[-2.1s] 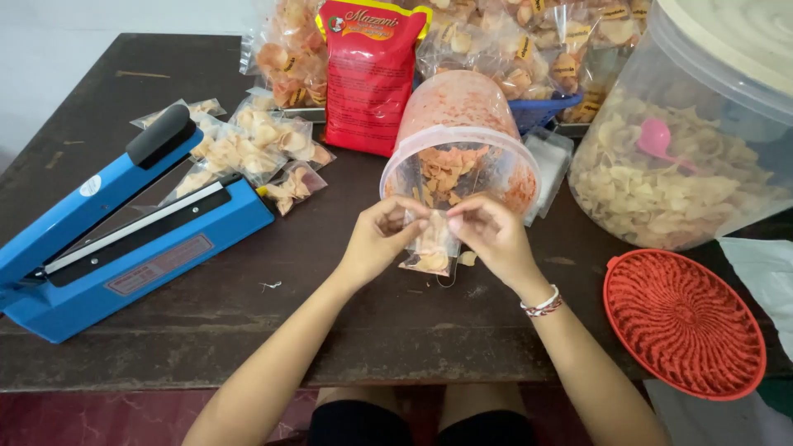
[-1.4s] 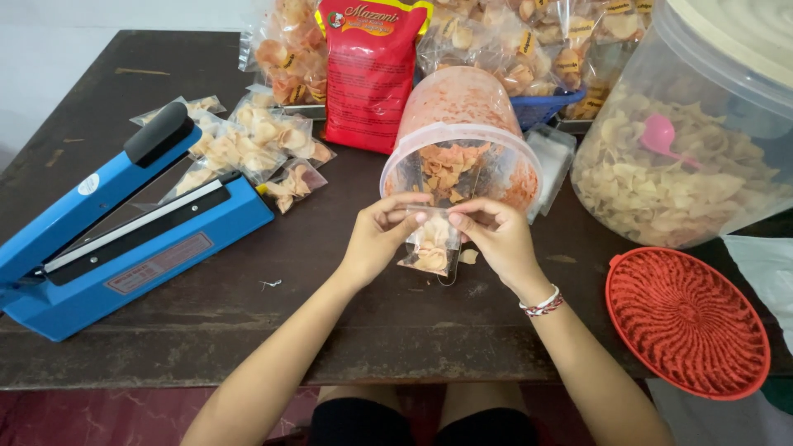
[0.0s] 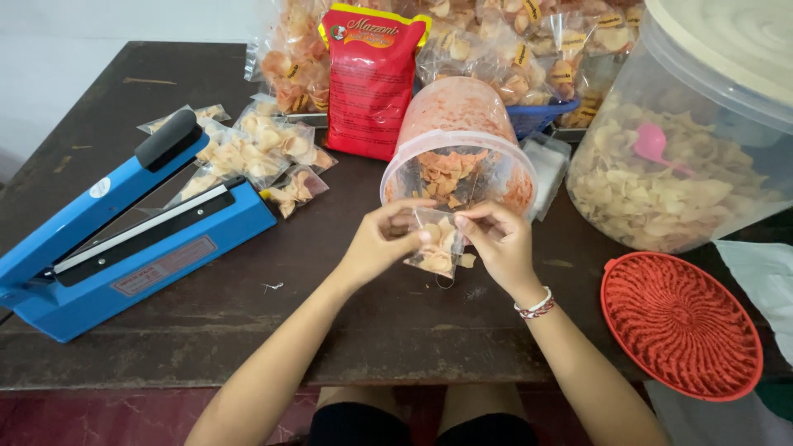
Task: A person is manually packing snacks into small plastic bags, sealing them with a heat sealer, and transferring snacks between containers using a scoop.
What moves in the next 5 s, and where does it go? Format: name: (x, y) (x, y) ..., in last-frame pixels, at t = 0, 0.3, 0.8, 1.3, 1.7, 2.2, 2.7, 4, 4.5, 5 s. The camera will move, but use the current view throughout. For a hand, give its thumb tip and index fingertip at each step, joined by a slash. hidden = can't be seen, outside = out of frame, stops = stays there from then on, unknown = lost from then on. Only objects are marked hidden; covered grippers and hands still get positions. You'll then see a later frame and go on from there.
small clear bag of chips: (436, 243) (435, 235) (274, 225) (212, 228) (205, 225) (203, 227) (208, 227) (221, 232) stops
left hand: (436, 236)/(436, 198) (438, 239)/(418, 201) (266, 223)/(229, 236) (207, 226)/(167, 244) (191, 223)/(164, 241) (192, 224)/(160, 242) (196, 227)/(162, 244) (180, 220)/(176, 185) (165, 228)/(181, 183) (162, 229)/(181, 183)
right hand: (458, 219)/(459, 214) (463, 213)/(461, 206) (455, 239)/(470, 205) (256, 241)/(241, 218) (215, 169)/(142, 151) (235, 187)/(169, 176) (230, 190)/(171, 178) (244, 192)/(206, 167) (291, 189)/(274, 156) (289, 192)/(271, 175)

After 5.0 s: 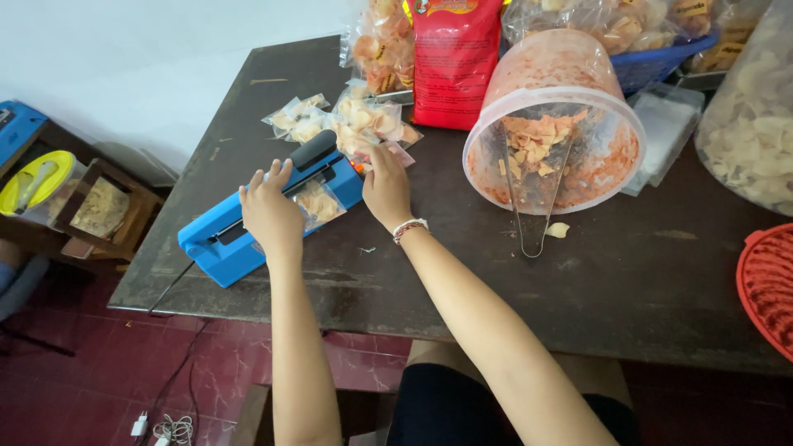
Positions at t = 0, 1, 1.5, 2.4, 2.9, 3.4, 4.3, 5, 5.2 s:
small clear bag of chips: (317, 203) (316, 203) (316, 206) (297, 217) (306, 226) (368, 145) hidden hidden hidden
blue heat sealer: (266, 216) (265, 215) (270, 214) (280, 202) stops
metal tongs: (535, 193) (535, 193) (535, 193) (535, 193) (535, 193) (535, 193) (535, 193) (575, 200) (574, 208)
left hand: (274, 203)/(286, 164) (272, 205)/(285, 163) (282, 208)/(284, 162) (274, 222)/(271, 217) (285, 224)/(282, 215) (346, 241)/(317, 223) (474, 232)/(450, 202) (461, 190)/(459, 174) (466, 187)/(464, 174)
right hand: (373, 168)/(357, 153) (325, 183)/(315, 181) (321, 197)/(312, 188) (313, 212)/(300, 206) (308, 197)/(306, 192) (384, 195)/(385, 199) (513, 257)/(541, 244) (613, 264)/(620, 270) (615, 277)/(617, 287)

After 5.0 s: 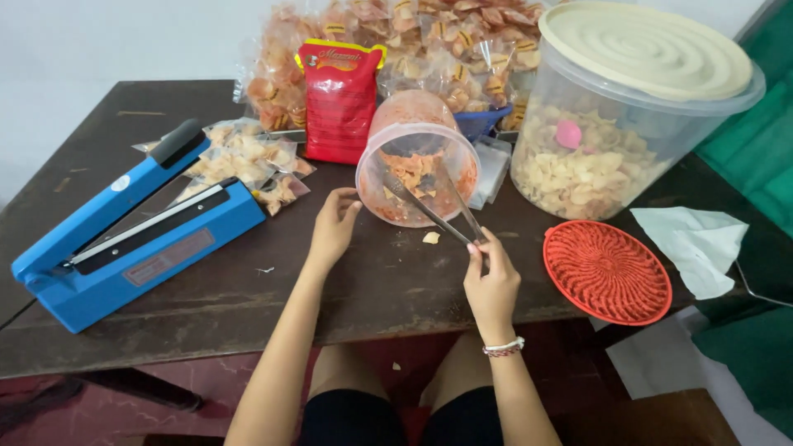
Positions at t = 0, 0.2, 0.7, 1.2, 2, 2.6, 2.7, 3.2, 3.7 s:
metal tongs: (444, 211) (444, 215) (512, 240) (635, 286) (613, 282) (619, 273) stops
small seasoning-stained plastic tub: (416, 160) (416, 160) (433, 158) (468, 142) (507, 206) (508, 193) (508, 193) (505, 198) (505, 198)
large cream round lid: (644, 50) (644, 50) (644, 50) (644, 50) (644, 50) (644, 50) (644, 50) (644, 50) (618, 32)
left hand: (357, 203)/(354, 191) (361, 201)/(358, 192) (386, 184)/(380, 186) (398, 131)/(399, 143) (446, 165)/(453, 179) (452, 155)/(457, 171) (448, 142)/(446, 153) (524, 42)/(521, 59) (549, 9)/(539, 19)
right hand: (473, 245)/(477, 247) (475, 253)/(477, 259) (569, 287)/(567, 293) (672, 344)/(666, 353) (632, 331)/(647, 332) (655, 290)/(674, 285) (689, 249)/(700, 241) (747, 69)/(759, 57) (701, 57)/(722, 50)

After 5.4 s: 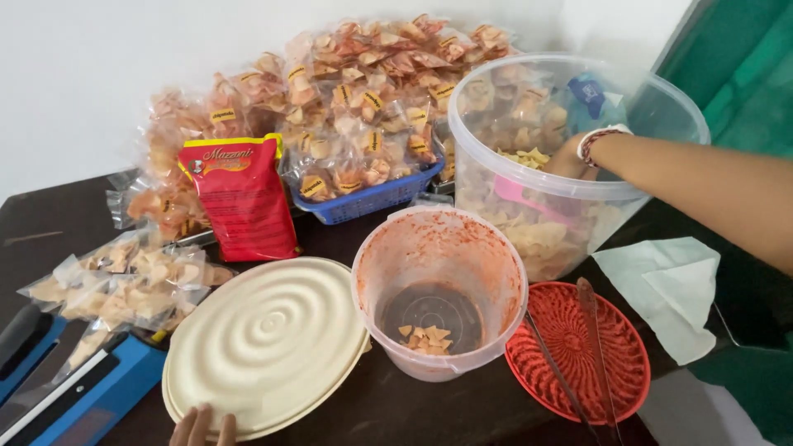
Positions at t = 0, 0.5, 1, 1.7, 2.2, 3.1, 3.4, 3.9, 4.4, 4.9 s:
small seasoning-stained plastic tub: (439, 294) (439, 294) (439, 294) (439, 294) (446, 273) (453, 278) stops
pink plastic scoop: (520, 193) (518, 180) (548, 200) (547, 196) (529, 175) (537, 118) (434, 246) (543, 112) (501, 143) (506, 148)
left hand: (239, 431)/(228, 415) (277, 369)/(275, 340) (397, 239)/(387, 198) (382, 356)/(384, 214) (381, 307)/(370, 193) (393, 315)/(368, 191) (386, 319)/(368, 189) (385, 326)/(373, 193) (386, 318)/(383, 198) (384, 315)/(381, 193)
right hand: (545, 193)/(543, 194) (558, 183)/(562, 185) (565, 168)/(570, 169) (579, 184)/(576, 195) (570, 154)/(572, 175) (625, 97)/(604, 116) (513, 249)/(500, 252) (584, 116)/(593, 115) (523, 145)/(524, 151) (521, 146)/(518, 148)

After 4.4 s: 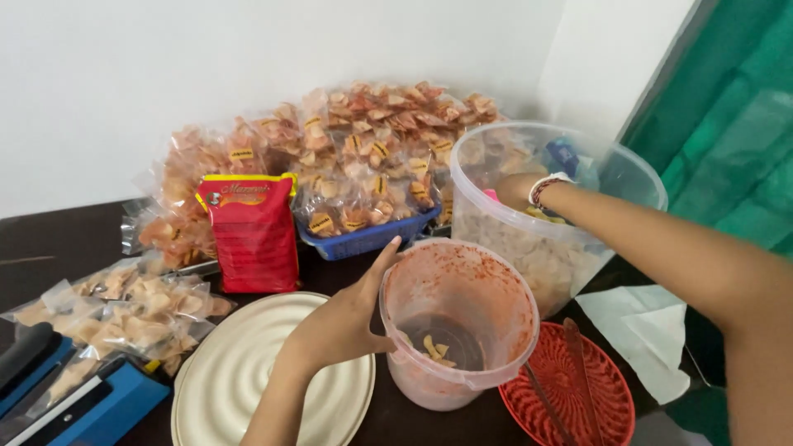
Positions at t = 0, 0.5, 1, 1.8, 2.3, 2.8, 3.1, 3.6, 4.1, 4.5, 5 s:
pink plastic scoop: (492, 196) (498, 200) (510, 200) (508, 201) (502, 202) (504, 197) (502, 197) (511, 193) (513, 185) (505, 181) (468, 197)
right hand: (512, 199)/(513, 204) (511, 199)/(507, 201) (521, 199)/(518, 207) (526, 199)/(505, 207) (508, 199)/(513, 198) (512, 196)/(507, 201) (510, 202)/(502, 209) (535, 178)/(526, 191) (555, 164)/(542, 178) (556, 154)/(543, 173) (547, 203)/(548, 210)

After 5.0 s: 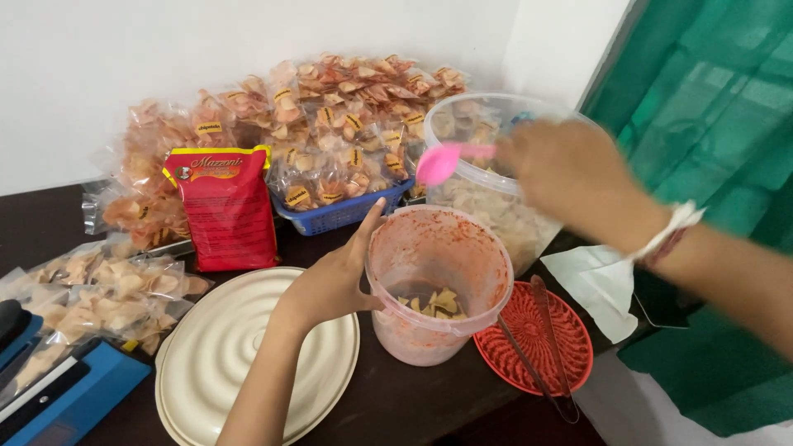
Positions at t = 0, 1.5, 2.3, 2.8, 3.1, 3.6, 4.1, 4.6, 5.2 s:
pink plastic scoop: (447, 160) (498, 203) (483, 175) (491, 134) (472, 165) (513, 117) (513, 171) (506, 178) (474, 197)
left hand: (383, 313)/(380, 201) (387, 316)/(388, 203) (384, 312)/(388, 205) (387, 311)/(389, 207) (390, 310)/(390, 208) (393, 312)/(391, 209) (393, 320)/(395, 210) (392, 318)/(397, 206) (391, 311)/(401, 202)
right hand: (521, 162)/(522, 170) (511, 188)/(512, 197) (517, 157)/(536, 167) (545, 113)/(547, 138) (529, 151)/(522, 161) (564, 128)/(569, 125) (517, 157)/(525, 159) (517, 158)/(525, 160) (505, 185)/(501, 194)

